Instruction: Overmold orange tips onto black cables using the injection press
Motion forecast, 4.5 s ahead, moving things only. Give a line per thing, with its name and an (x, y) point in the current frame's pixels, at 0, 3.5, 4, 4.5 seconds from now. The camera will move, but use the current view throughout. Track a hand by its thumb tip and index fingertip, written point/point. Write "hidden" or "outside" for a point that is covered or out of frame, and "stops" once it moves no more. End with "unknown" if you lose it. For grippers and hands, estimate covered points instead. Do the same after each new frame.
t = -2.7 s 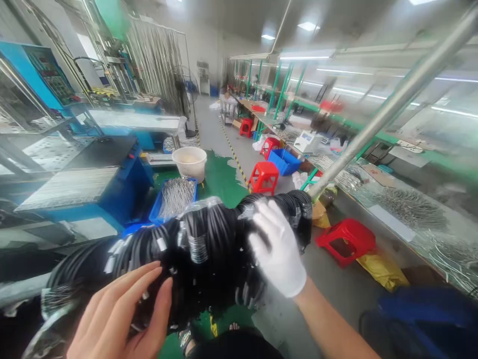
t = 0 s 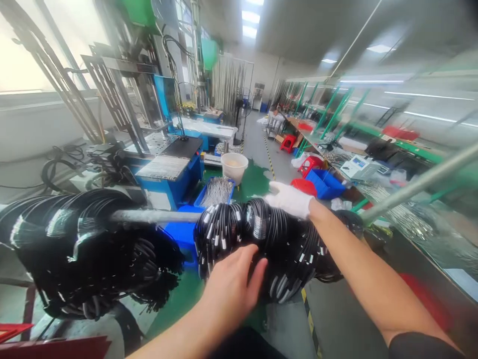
taped black cable bundle: hidden (293, 250) (293, 250) (294, 239)
right hand: (263, 198)/(263, 190) (287, 219)/(289, 208) (327, 247)/(330, 243) (306, 229)/(320, 227)

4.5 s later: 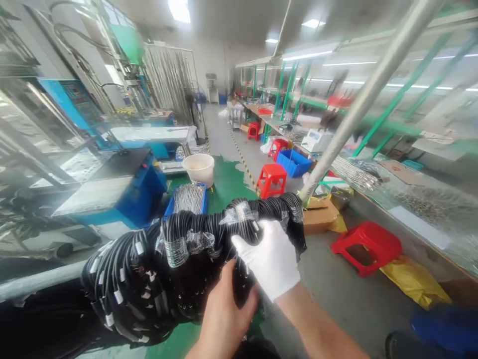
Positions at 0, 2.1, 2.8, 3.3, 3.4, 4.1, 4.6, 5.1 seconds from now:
taped black cable bundle: (242, 244) (213, 252) (187, 245) (140, 298) (76, 330) (119, 288) (100, 294) (100, 294)
left hand: (250, 287)/(237, 263) (160, 320)/(162, 292) (194, 269)/(172, 266) (120, 281)/(106, 274) outside (92, 325)/(81, 312) (100, 344)/(59, 316) outside
right hand: (238, 238)/(257, 227) (184, 273)/(207, 248) (178, 317)/(182, 294) (182, 294)/(178, 272) outside/(124, 313) outside outside outside

